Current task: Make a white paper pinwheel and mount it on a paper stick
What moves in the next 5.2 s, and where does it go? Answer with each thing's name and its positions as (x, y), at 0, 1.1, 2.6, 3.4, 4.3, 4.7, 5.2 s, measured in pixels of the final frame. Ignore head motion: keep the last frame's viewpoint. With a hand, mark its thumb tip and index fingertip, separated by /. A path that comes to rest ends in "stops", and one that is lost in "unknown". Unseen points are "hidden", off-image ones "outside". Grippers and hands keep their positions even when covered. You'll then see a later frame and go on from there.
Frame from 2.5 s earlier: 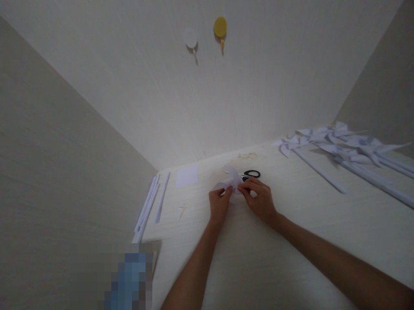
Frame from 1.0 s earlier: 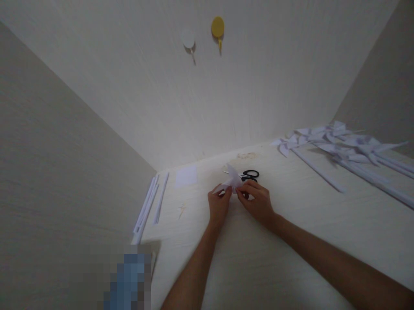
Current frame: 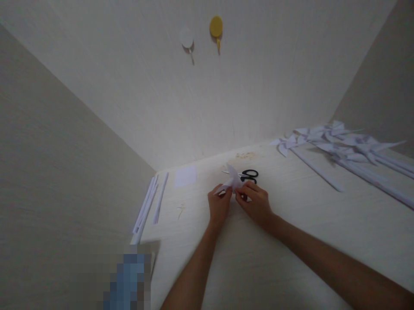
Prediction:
right hand: (238, 192)/(236, 196) (240, 188)/(235, 192) (239, 186)/(236, 189) (238, 188)/(237, 192) (238, 188)/(235, 189) (236, 189)/(235, 190) (239, 188)/(234, 187)

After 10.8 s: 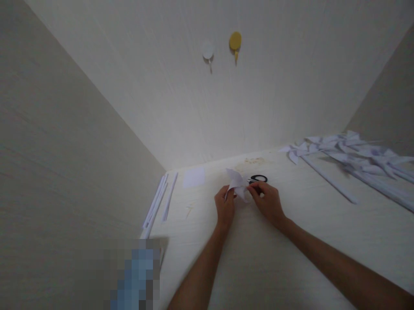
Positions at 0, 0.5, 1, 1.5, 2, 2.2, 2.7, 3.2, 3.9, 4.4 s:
left hand: (233, 187)/(239, 187) (236, 189)/(241, 183) (237, 190)/(243, 187) (236, 189)/(244, 190) (236, 189)/(244, 192) (236, 189)/(242, 194) (237, 190)/(242, 197) (239, 193)/(243, 184) (240, 192)/(245, 189) (239, 193)/(244, 198)

